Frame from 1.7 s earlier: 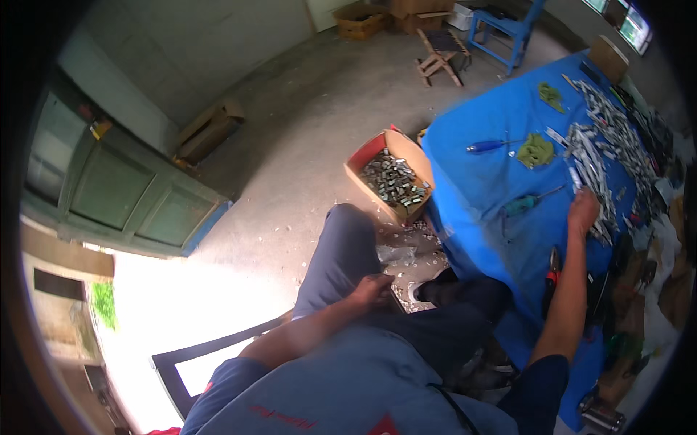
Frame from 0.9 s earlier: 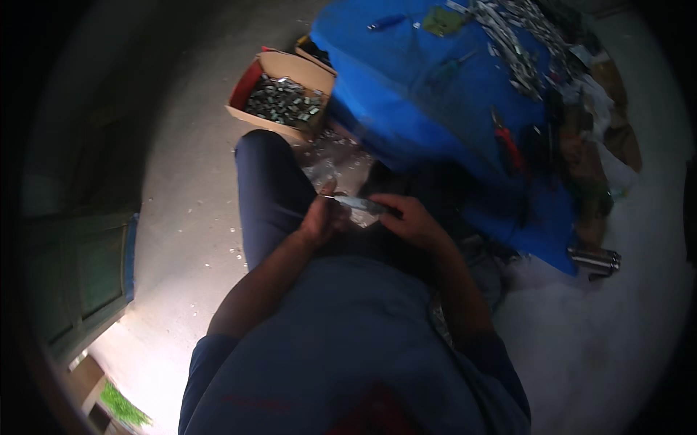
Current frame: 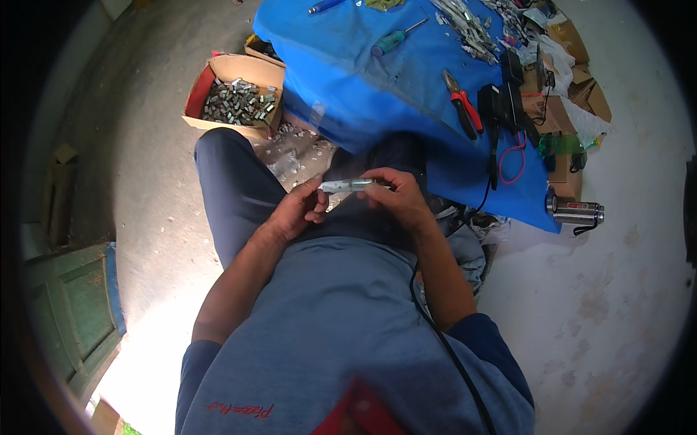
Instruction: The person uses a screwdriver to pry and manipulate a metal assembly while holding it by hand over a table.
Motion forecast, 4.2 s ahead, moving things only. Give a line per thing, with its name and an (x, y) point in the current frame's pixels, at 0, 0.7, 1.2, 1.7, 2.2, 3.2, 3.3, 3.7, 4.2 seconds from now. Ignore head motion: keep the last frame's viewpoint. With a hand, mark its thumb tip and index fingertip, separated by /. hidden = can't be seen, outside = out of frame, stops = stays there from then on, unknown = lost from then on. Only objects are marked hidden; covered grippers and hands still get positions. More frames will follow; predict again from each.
slim silver-white metal assembly: (348, 185) (351, 182) (351, 180) (351, 181) (388, 146) (388, 87) (388, 89) (394, 88) (397, 90)
green-handled screwdriver: (397, 37) (397, 37) (397, 37) (397, 37) (397, 37) (407, 33) (407, 31) (467, 82) (425, 86)
left hand: (317, 175)/(319, 200) (316, 173)/(318, 199) (315, 173)/(318, 199) (318, 176)/(318, 200) (356, 142)/(352, 170) (372, 80)/(371, 103) (375, 83)/(374, 105) (375, 91)/(374, 113) (388, 104)/(397, 131)
right hand: (369, 187)/(361, 181) (387, 170)/(367, 173) (387, 170)/(369, 172) (388, 170)/(370, 173) (426, 134)/(412, 134) (381, 36)/(386, 35) (377, 35)/(384, 35) (448, 101)/(445, 97) (400, 107)/(401, 100)

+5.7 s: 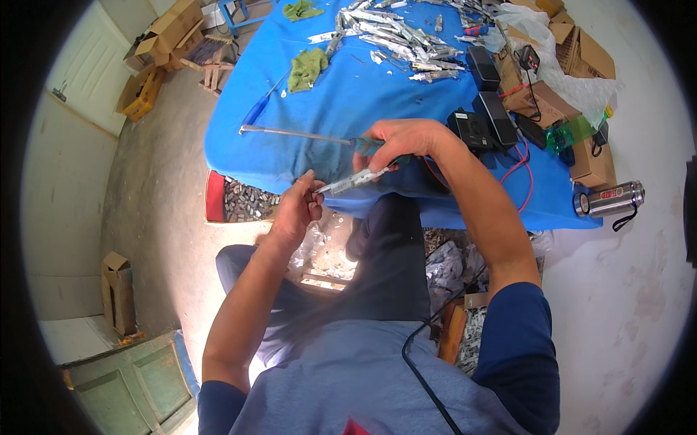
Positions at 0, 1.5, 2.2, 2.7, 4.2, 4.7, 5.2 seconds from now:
slim silver-white metal assembly: (355, 181) (356, 174) (368, 173) (372, 167) (370, 166) stops
green-handled screwdriver: (343, 141) (328, 127) (372, 144) (392, 151) (439, 207) (442, 207) (440, 200)
left hand: (307, 172)/(320, 186) (327, 178)/(330, 198) (352, 182)/(353, 206) (365, 182)/(361, 206) (364, 184)/(360, 209) stops
right hand: (377, 170)/(365, 172) (361, 148)/(352, 141) (384, 170)/(387, 153) (414, 178)/(412, 160) (474, 235)/(466, 212) (479, 228)/(470, 210) (477, 218)/(466, 201)

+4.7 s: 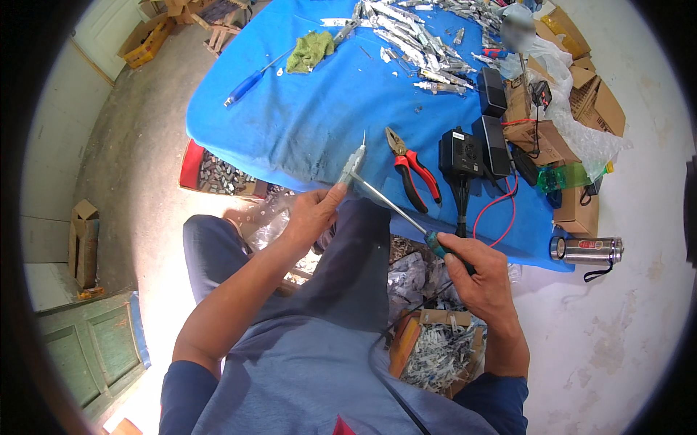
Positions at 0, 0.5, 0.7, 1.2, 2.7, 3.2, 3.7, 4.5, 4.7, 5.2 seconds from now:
green-handled screwdriver: (417, 226) (417, 219) (416, 214) (419, 211) (422, 194) (409, 212) (410, 207) (409, 216) (410, 218) (404, 218)
left hand: (342, 184)/(338, 210) (343, 183)/(335, 212) (342, 182)/(336, 212) (343, 183)/(336, 215) (343, 181)/(331, 216) (339, 176)/(324, 209) (327, 172)/(314, 203) (319, 163)/(309, 191) stops
right hand: (451, 256)/(445, 236) (451, 246)/(443, 226) (451, 241)/(443, 222) (450, 238)/(444, 216) (456, 217)/(450, 196) (440, 224)/(431, 216) (437, 232)/(435, 214) (431, 247)/(432, 228) (436, 248)/(436, 229) (430, 246)/(431, 227)

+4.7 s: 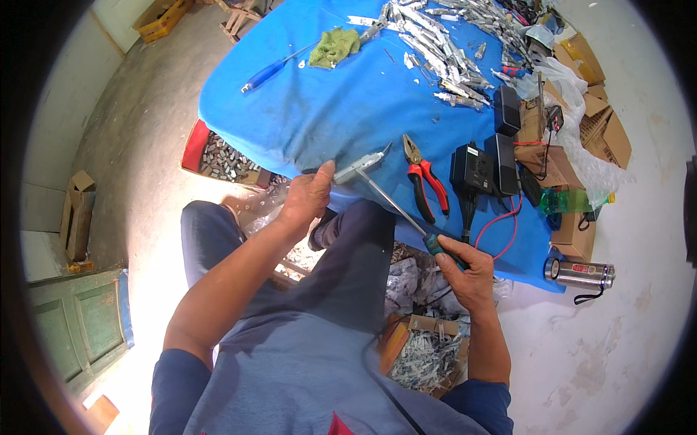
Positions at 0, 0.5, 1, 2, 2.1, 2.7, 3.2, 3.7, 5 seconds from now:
right hand: (440, 259)/(441, 240) (434, 256)/(437, 238) (436, 255)/(437, 236) (434, 254)/(437, 234) (433, 252)/(436, 232) (435, 243)/(433, 228) (431, 247)/(433, 228) (433, 239)/(426, 228) (431, 250)/(433, 232)

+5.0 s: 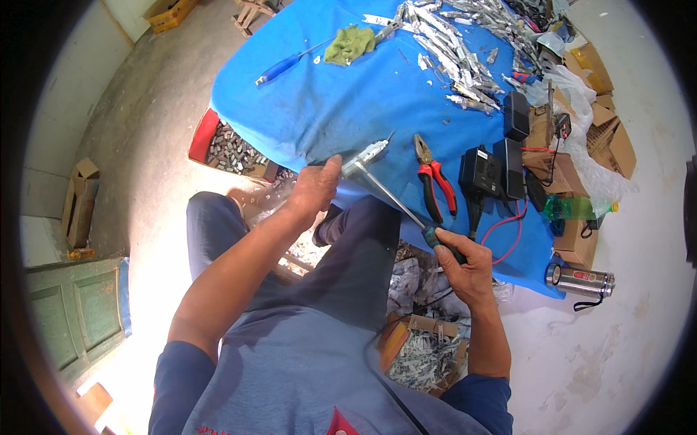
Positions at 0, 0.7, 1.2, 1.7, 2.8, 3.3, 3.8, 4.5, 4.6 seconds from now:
slim silver-white metal assembly: (363, 159) (363, 160) (362, 162) (360, 158) (372, 171) (368, 198) (371, 184) (366, 163) (365, 162)
green-handled screwdriver: (416, 221) (417, 218) (417, 217) (417, 229) (394, 161) (378, 168) (356, 151) (407, 245) (406, 244)
left hand: (341, 156)/(325, 183) (341, 157)/(326, 184) (337, 156)/(324, 184) (338, 156)/(322, 184) (362, 184)/(361, 221) (308, 151)/(315, 189) (359, 184)/(345, 209) (356, 166)/(346, 194) (356, 166)/(346, 195)
right hand: (438, 249)/(440, 232) (438, 248)/(440, 229) (441, 234)/(435, 222) (433, 257)/(440, 236) (373, 198)/(381, 190) (402, 210)/(394, 198) (390, 174)/(390, 170) (424, 279)/(420, 256) (424, 277)/(419, 255)

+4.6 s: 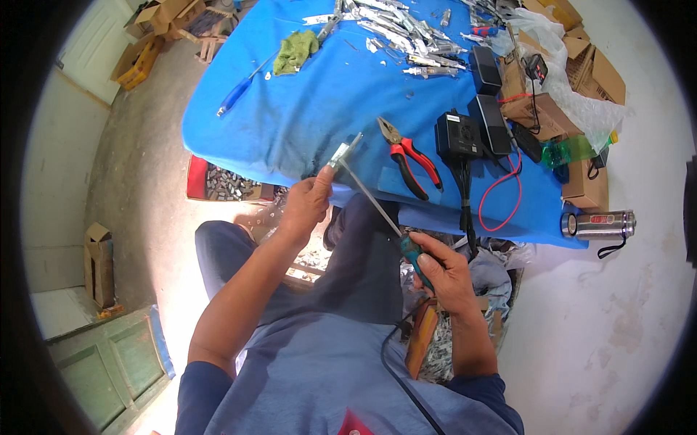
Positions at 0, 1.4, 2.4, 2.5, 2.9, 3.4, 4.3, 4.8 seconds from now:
green-handled screwdriver: (395, 229) (389, 220) (402, 209) (399, 206) (403, 203) (403, 197) (401, 195) (396, 194)
right hand: (420, 260)/(412, 238) (409, 252)/(410, 229) (420, 236)/(415, 212) (423, 227)/(416, 207) (427, 225)/(419, 205) (427, 220)/(419, 195) (426, 209)/(415, 199) (421, 228)/(411, 201)

